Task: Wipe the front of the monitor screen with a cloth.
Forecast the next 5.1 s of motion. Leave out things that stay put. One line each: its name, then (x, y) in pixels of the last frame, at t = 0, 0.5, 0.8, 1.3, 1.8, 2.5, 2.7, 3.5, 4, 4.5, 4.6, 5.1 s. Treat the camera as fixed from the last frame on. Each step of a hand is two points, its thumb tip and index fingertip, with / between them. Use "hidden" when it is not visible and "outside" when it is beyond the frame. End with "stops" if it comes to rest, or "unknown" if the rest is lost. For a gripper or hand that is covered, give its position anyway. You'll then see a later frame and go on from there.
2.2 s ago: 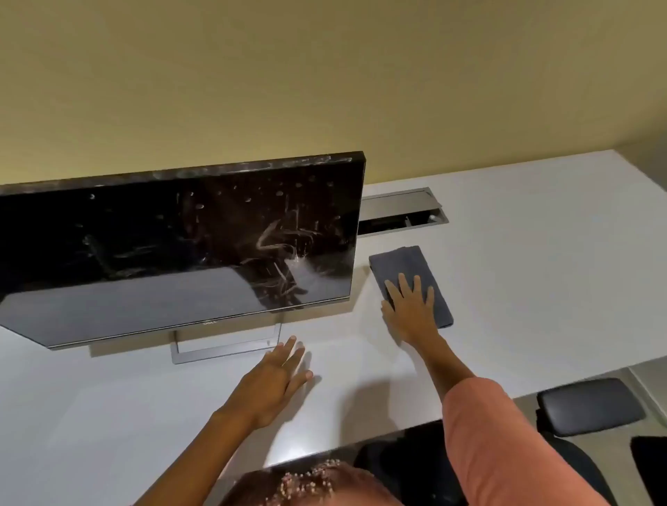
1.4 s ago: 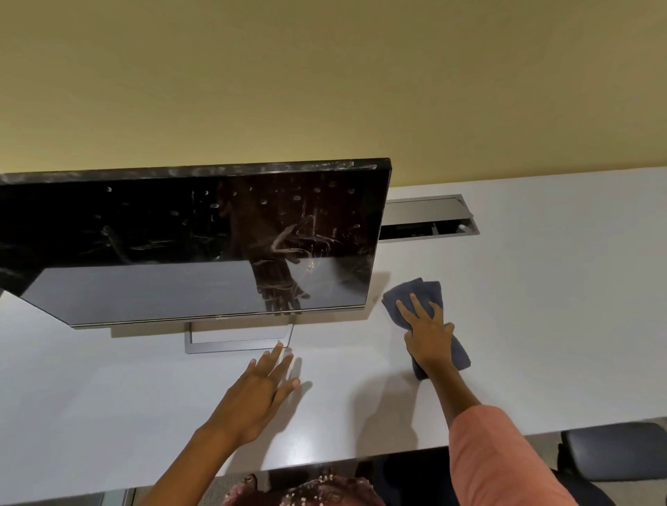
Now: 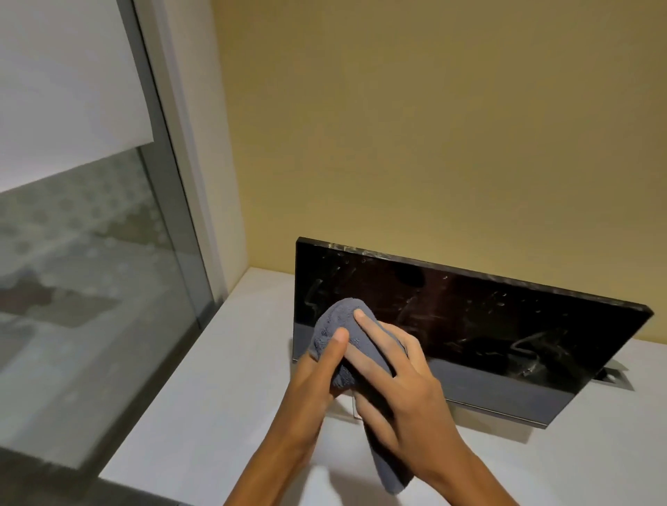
blue-gray cleaning cloth: (360, 365) (323, 312) (329, 276) (344, 253) (358, 269) (358, 267) (403, 284) (449, 300) (293, 265) (243, 287) (245, 293) (276, 283)
left hand: (346, 334)/(361, 316) (289, 270)/(304, 267) (278, 260)/(284, 246) (287, 237)/(283, 215) (289, 243)/(292, 227) (293, 236)/(291, 214) (297, 245)/(294, 221) (313, 272)/(301, 239) (242, 275)/(248, 253) (214, 267)/(223, 246) (238, 262)/(237, 249) (278, 270)/(277, 243)
right hand: (357, 386)/(341, 333) (308, 312)/(309, 271) (337, 287)/(302, 246) (324, 265)/(310, 230) (335, 275)/(329, 238) (325, 258)/(319, 225) (375, 272)/(370, 236) (406, 281)/(401, 247) (272, 292)/(258, 238) (245, 301)/(261, 246) (244, 309)/(252, 257) (336, 262)/(338, 240)

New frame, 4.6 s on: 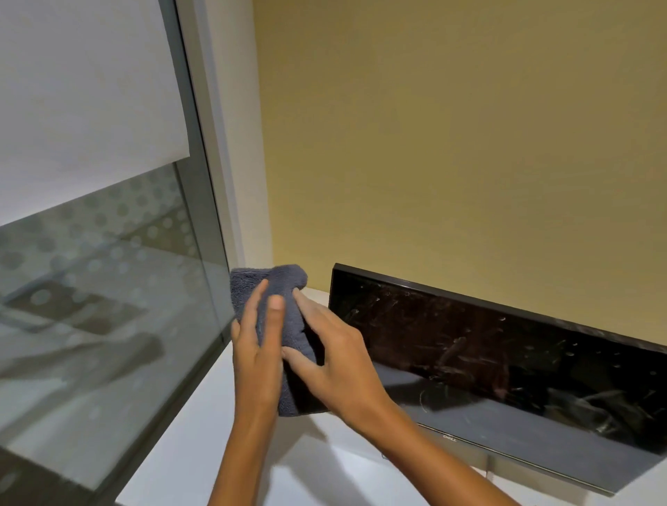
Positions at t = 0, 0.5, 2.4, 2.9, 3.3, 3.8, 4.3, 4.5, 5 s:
blue-gray cleaning cloth: (281, 334) (313, 318) hidden (317, 414) (325, 349) (318, 427) (325, 398) (332, 329) (384, 318)
left hand: (274, 295)/(272, 278) (312, 300)/(313, 270) unknown
right hand: (278, 348)/(288, 288) (377, 294)/(379, 269) (381, 320)/(379, 272) (382, 321)/(378, 273) (380, 321)/(379, 272) (381, 321)/(378, 273) (382, 325)/(380, 275) (383, 328)/(381, 276) (384, 278)/(372, 259)

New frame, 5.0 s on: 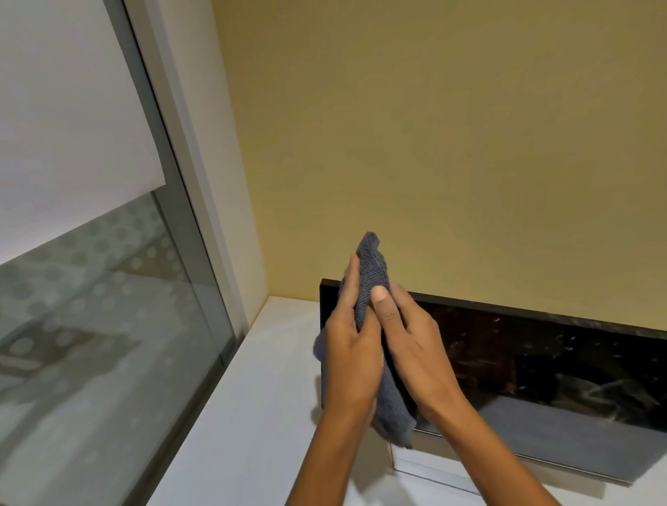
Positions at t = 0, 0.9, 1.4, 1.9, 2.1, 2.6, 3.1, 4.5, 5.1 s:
blue-gray cleaning cloth: (373, 334) (358, 350) (375, 304) (366, 312) (407, 327) (479, 351) (510, 352) outside outside
left hand: (381, 296)/(361, 254) (332, 314)/(323, 293) (317, 281)/(307, 255) (299, 276)/(300, 262) (302, 279)/(302, 264) (342, 281)/(325, 248) (407, 288)/(382, 254) (549, 327)/(542, 307) (622, 330)/(608, 325)
right hand: (368, 293)/(355, 274) (341, 362)/(339, 302) (350, 305)/(328, 263) (344, 295)/(327, 267) (371, 304)/(365, 279) (443, 321)/(437, 285) (486, 318)/(472, 274) outside outside

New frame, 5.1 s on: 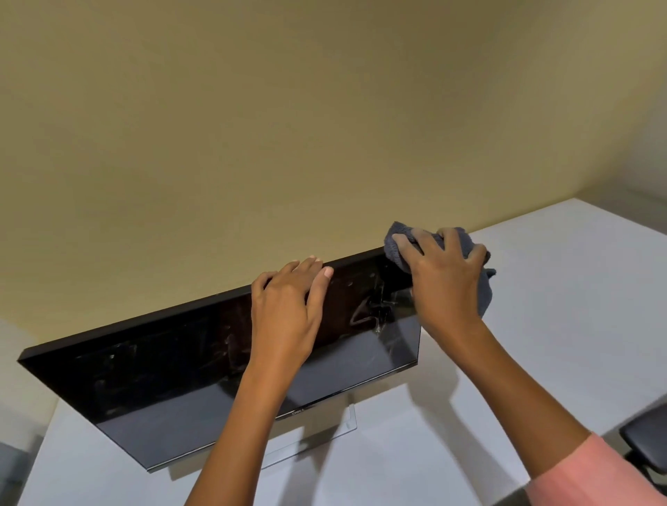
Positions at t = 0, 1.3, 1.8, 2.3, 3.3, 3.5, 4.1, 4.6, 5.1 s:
blue-gray cleaning cloth: (443, 266) (434, 256) (450, 285) (433, 377) (425, 400) (427, 379) (423, 364) (420, 347) (360, 317)
left hand: (325, 270)/(328, 266) (374, 270)/(370, 246) (382, 268)/(374, 244) (384, 266)/(375, 243) (388, 262)/(376, 242) (387, 262)/(375, 243) (390, 261)/(376, 243) (365, 283)/(345, 250) (201, 310)/(195, 280)
right hand: (431, 279)/(411, 238) (413, 266)/(389, 241) (457, 263)/(446, 220) (436, 347)/(421, 315) (420, 372)/(418, 352) (427, 351)/(420, 333) (429, 339)/(429, 301) (430, 321)/(431, 282) (373, 311)/(358, 246)

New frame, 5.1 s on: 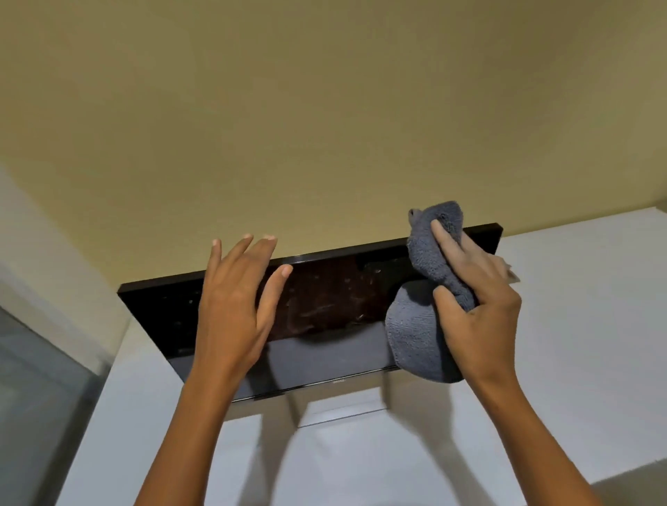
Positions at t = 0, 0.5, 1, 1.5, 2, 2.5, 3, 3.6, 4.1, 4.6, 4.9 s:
blue-gray cleaning cloth: (432, 294) (204, 363) (178, 333) (186, 353) (202, 345) (207, 338) (205, 334) (211, 328) (209, 320) (188, 322) (257, 329)
left hand: (281, 266)/(273, 239) (60, 312)/(90, 285) (63, 294)/(117, 275) (78, 300)/(119, 276) (81, 303)/(119, 277) (77, 303)/(122, 276) (86, 303)/(121, 277) (82, 301)/(120, 277) (83, 298)/(117, 276) (81, 289)/(121, 276) (89, 284)/(126, 272)
right hand: (444, 290)/(442, 223) (207, 373)/(153, 347) (160, 328)/(149, 315) (185, 355)/(156, 330) (199, 355)/(176, 318) (203, 348)/(186, 309) (203, 334)/(183, 304) (215, 334)/(194, 301) (205, 329)/(187, 303) (167, 327)/(152, 312) (261, 346)/(225, 311)

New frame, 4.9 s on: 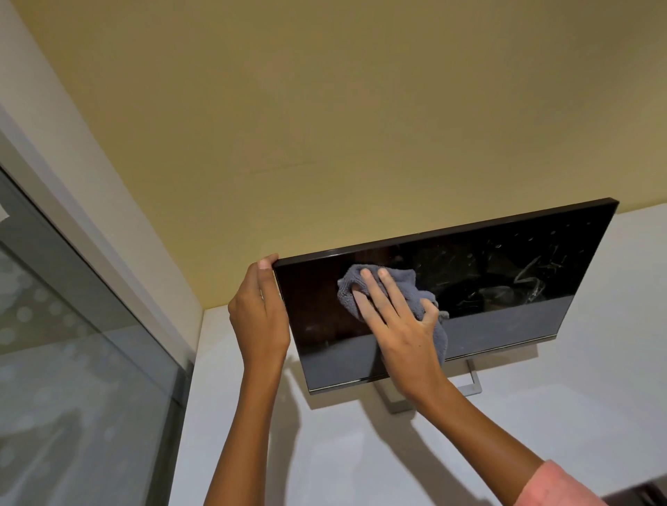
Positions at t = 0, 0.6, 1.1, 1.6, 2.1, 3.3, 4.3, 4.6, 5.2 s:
blue-gray cleaning cloth: (394, 306) (410, 283) (428, 290) (466, 294) (512, 271) (537, 258) (562, 276) (534, 309) (529, 314)
left hand: (261, 262)/(278, 253) (343, 243)/(337, 240) (368, 239)/(364, 233) (391, 239)/(382, 232) (417, 236)/(404, 229) (491, 228)/(474, 217) (484, 232)/(478, 216) (486, 232)/(478, 217) (475, 237)/(475, 218)
right hand: (402, 322)/(359, 290) (403, 282)/(375, 263) (421, 289)/(387, 280) (464, 302)/(431, 276) (513, 287)/(493, 243) (535, 265)/(513, 226) (569, 281)/(588, 233) (523, 310)/(537, 267) (520, 323)/(528, 284)

